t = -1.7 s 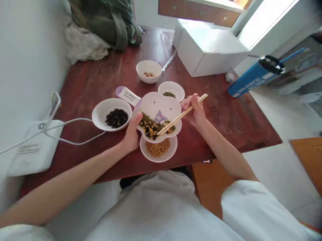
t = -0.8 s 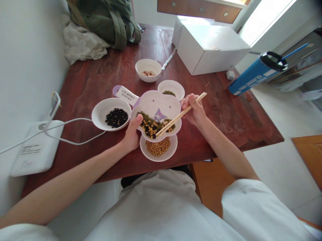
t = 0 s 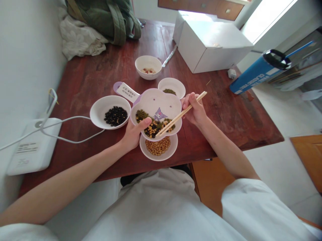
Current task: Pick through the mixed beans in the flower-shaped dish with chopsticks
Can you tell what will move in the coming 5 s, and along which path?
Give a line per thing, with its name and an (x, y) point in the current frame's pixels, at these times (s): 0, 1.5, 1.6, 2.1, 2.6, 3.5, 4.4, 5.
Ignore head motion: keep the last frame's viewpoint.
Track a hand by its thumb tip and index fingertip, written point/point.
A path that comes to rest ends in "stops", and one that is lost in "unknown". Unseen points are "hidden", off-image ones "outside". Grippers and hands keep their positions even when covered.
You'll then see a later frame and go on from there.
pair of wooden chopsticks: (182, 114) (193, 111) (191, 114) (188, 118) stops
left hand: (151, 117)/(148, 100) (138, 107)/(154, 104) (139, 107)/(154, 105) (140, 107)/(154, 107) (142, 106)/(153, 101) (142, 107)/(152, 102) (143, 106)/(154, 100) (142, 104)/(155, 99)
right hand: (193, 90)/(184, 109) (206, 100)/(191, 115) (201, 108)/(187, 120) (191, 116)/(183, 124) (194, 115)/(185, 124) (197, 112)/(189, 123) stops

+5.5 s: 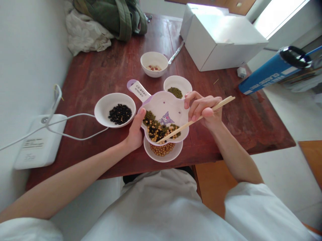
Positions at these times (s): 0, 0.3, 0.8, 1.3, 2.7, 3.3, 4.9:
pair of wooden chopsticks: (196, 120) (195, 120) (196, 120) (198, 119) (214, 115) (211, 114) (206, 116)
left hand: (149, 104)/(160, 98) (149, 104)/(159, 98) (148, 105)/(157, 98) (149, 105)/(158, 98) (147, 105)/(157, 100) (148, 106)/(159, 101) (145, 107)/(159, 104)
right hand: (206, 113)/(195, 123) (206, 112)/(194, 123) (206, 113)/(194, 125) (210, 111)/(196, 123) (221, 117)/(208, 123) (225, 110)/(209, 121) (214, 113)/(203, 124)

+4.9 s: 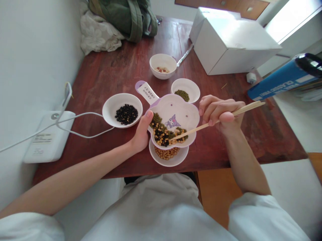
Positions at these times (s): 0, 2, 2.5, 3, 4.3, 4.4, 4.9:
pair of wooden chopsticks: (216, 122) (209, 125) stops

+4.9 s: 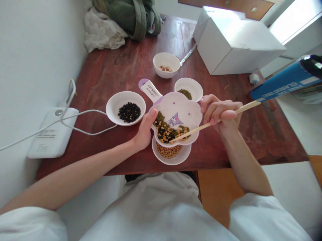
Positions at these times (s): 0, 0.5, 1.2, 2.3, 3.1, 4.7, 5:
pair of wooden chopsticks: (214, 123) (213, 123) (213, 124) (213, 124) (207, 117) (193, 117) (192, 114)
left hand: (151, 107)/(169, 106) (153, 107)/(169, 107) (153, 107)/(170, 106) (152, 107)/(169, 104) (158, 108)/(170, 105) (152, 98)/(172, 103) (156, 103)/(170, 105)
right hand: (229, 115)/(211, 128) (225, 121)/(209, 130) (229, 120)/(211, 131) (223, 121)/(210, 130) (223, 98)/(206, 111) (203, 105)/(185, 101) (203, 102)/(186, 96)

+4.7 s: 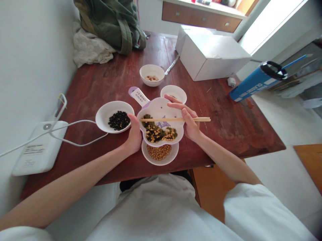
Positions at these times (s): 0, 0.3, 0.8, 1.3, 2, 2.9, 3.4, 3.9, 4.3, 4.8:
pair of wooden chopsticks: (176, 120) (175, 118) (175, 117) (175, 117) (175, 117) (175, 118) (176, 118) (176, 118) (180, 115) (201, 111)
left hand: (139, 106)/(159, 109) (142, 111)/(157, 111) (145, 111)/(157, 106) (145, 112)/(156, 106) (145, 113)/(156, 106) (146, 114)/(154, 106) (147, 116)/(155, 110) (147, 116)/(154, 113) (146, 115)/(154, 115) (144, 115)/(156, 116)
right hand: (182, 109)/(168, 106) (183, 106)/(169, 102) (182, 110)/(169, 97) (178, 113)/(167, 104) (178, 112)/(167, 105) (178, 113)/(166, 106) (179, 114)/(167, 105) (181, 113)/(173, 100) (189, 107)/(178, 105) (211, 97)/(194, 117)

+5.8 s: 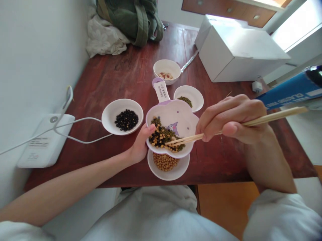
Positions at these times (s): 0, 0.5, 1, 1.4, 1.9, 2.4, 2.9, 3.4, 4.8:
pair of wooden chopsticks: (233, 127) (242, 134) (237, 139) (231, 140) (236, 142) (212, 139) (218, 136) (208, 139) (242, 144)
left hand: (159, 123)/(171, 120) (159, 123)/(168, 122) (157, 124)/(168, 121) (156, 124)/(167, 122) (154, 122)/(166, 120) (152, 124)/(164, 119) (150, 125)/(164, 118) (151, 125)/(163, 120) (158, 122)/(164, 119)
right hand: (221, 138)/(206, 148) (218, 149)/(208, 150) (215, 159)/(209, 156) (217, 159)/(206, 154) (221, 169)/(211, 158) (210, 173)/(195, 156) (228, 162)/(202, 148) (207, 165)/(192, 151) (220, 166)/(198, 147)

